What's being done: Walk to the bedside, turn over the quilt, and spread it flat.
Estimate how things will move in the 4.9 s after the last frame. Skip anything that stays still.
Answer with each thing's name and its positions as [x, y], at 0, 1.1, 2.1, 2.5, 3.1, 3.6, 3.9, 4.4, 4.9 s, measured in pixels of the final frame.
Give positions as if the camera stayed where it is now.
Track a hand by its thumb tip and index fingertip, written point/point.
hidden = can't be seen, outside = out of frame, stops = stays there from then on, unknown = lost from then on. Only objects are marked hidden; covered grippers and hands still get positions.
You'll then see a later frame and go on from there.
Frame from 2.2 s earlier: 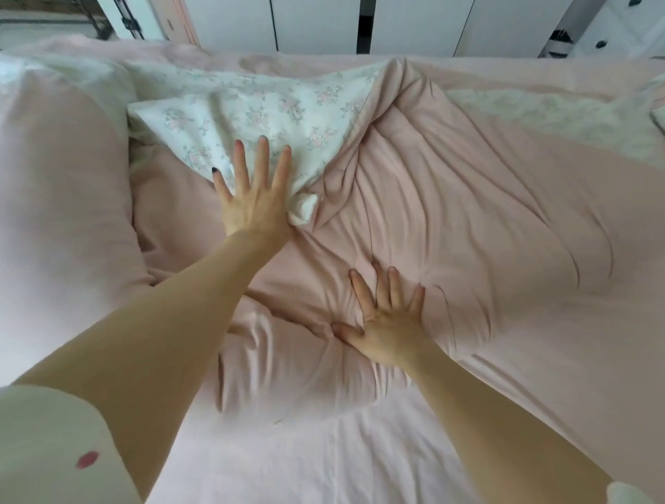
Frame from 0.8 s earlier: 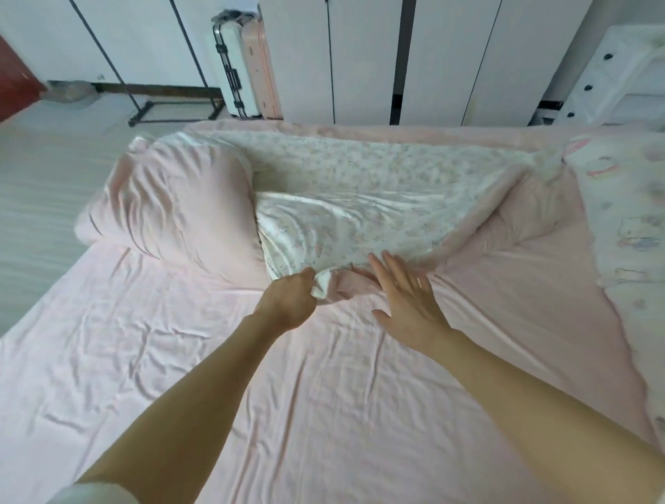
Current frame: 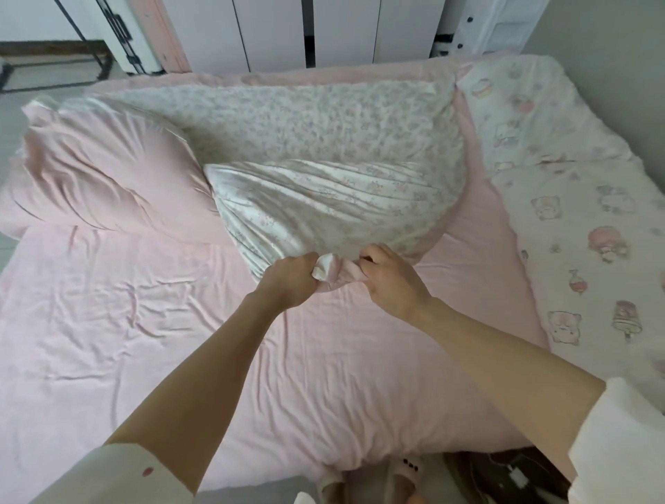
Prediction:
floral and pink quilt: [270, 166] [449, 196] [415, 179] [454, 212] [502, 250] [460, 276] [439, 292] [447, 284] [416, 288]
left hand: [315, 269]/[312, 265] [601, 347]/[576, 347] [475, 290]/[471, 275] [530, 350]/[502, 341] outside/[630, 394] [601, 448]/[571, 422] [581, 479]/[562, 450] [472, 383]/[440, 352] [384, 415]/[371, 399]
right hand: [379, 287]/[368, 283] [639, 349]/[613, 342] [546, 301]/[533, 272] [596, 374]/[605, 362] outside [634, 441]/[641, 439] [650, 466]/[623, 453] [520, 427]/[502, 401] [445, 421]/[443, 421]

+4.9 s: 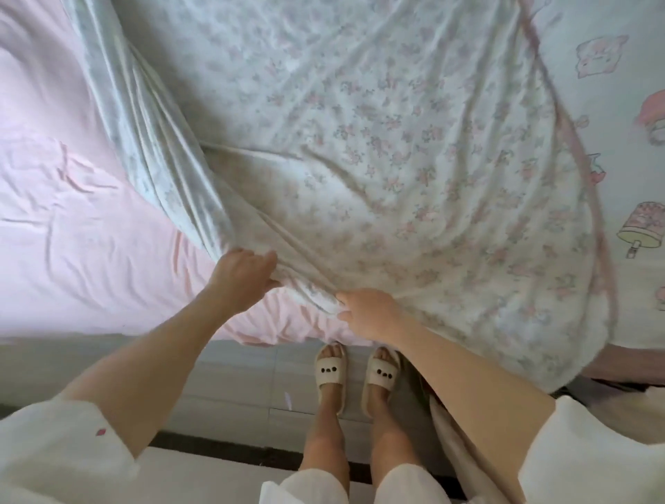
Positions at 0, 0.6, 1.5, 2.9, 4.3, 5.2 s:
floral and pink quilt: [343, 151] [300, 149] [114, 46] [30, 105] [22, 67] outside
left hand: [276, 291]/[261, 272] [215, 273]/[220, 269] [46, 143]/[54, 135] outside outside outside
right hand: [343, 309]/[344, 309] [287, 286]/[283, 284] [113, 126]/[127, 118] outside/[17, 212] [36, 161]/[52, 147] outside

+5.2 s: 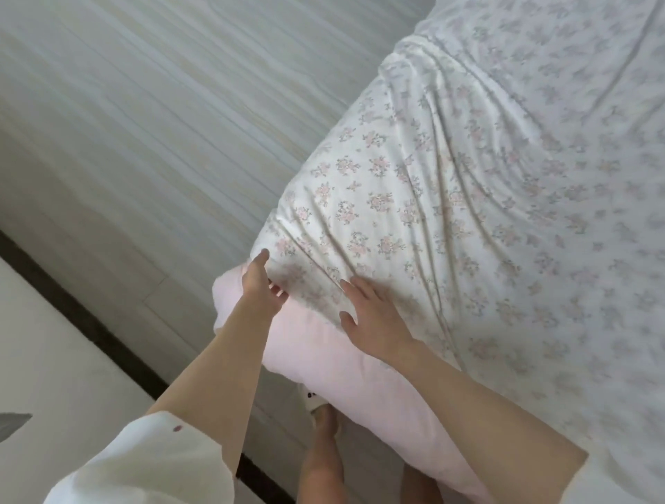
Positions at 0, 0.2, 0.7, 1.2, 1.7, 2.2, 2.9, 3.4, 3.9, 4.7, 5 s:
floral and pink quilt: [488, 218] [482, 217] [456, 227] [460, 225] [453, 229] [456, 232] [453, 246] [429, 223] [443, 188] [465, 198] [456, 198]
left hand: [275, 249]/[272, 259] [279, 239]/[277, 254] [224, 274]/[243, 278] [216, 289]/[201, 286] [268, 245]/[263, 255] [283, 231]/[274, 211] [260, 256]/[257, 273] [247, 230]/[259, 223] [263, 204]/[270, 206] [202, 239]/[210, 251] [230, 221]/[239, 226]
right hand: [343, 309]/[343, 278] [355, 302]/[360, 273] [342, 305]/[344, 278] [376, 290]/[378, 265] [386, 284]/[384, 286] [365, 278]/[366, 254] [340, 311]/[336, 295] [302, 272]/[322, 237] [329, 215]/[338, 216] [349, 203]/[355, 208] [341, 211]/[349, 214]

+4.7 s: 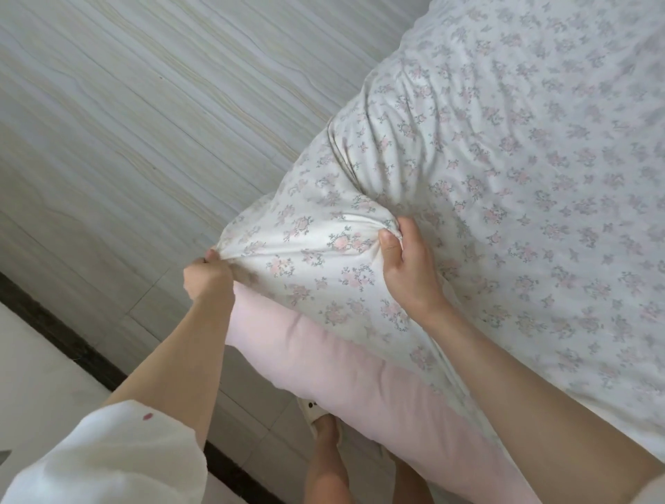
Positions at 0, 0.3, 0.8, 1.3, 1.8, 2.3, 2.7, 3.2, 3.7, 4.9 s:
floral and pink quilt: [499, 218] [495, 220] [483, 230] [494, 261] [567, 311] outside outside outside outside outside
left hand: [209, 256]/[216, 268] [246, 239]/[253, 242] [236, 278]/[220, 270] [354, 306]/[354, 271] [453, 334]/[455, 294] [609, 485]/[636, 443] outside outside outside outside
right hand: [386, 226]/[386, 228] [377, 233]/[378, 233] [339, 292]/[337, 267] [394, 341]/[383, 310] [506, 404]/[487, 378] outside outside outside outside outside

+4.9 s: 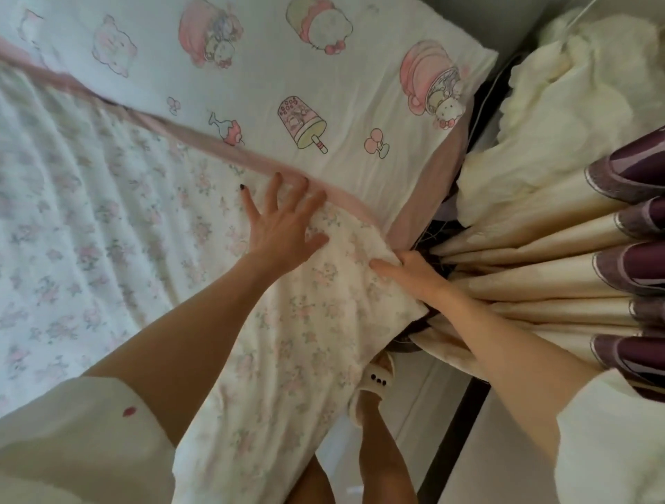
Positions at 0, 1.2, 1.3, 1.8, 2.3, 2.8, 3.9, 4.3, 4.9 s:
floral and pink quilt: [177, 260] [180, 247] [168, 249] [172, 246] [186, 256] [197, 260] [94, 268] [14, 257] outside
left hand: [328, 235]/[322, 189] [360, 210]/[363, 197] [325, 212]/[322, 194] [337, 214]/[317, 211] [331, 218]/[326, 215] [361, 231]/[359, 220] [263, 229]/[244, 191] [194, 220]/[183, 185] [130, 253]/[101, 228]
right hand: [368, 260]/[367, 258] [383, 270]/[387, 234] [364, 277]/[375, 240] [397, 270]/[402, 280] [432, 277]/[429, 246] [430, 276]/[433, 291] [319, 255]/[297, 222] [256, 204]/[257, 188] [182, 242]/[168, 207]

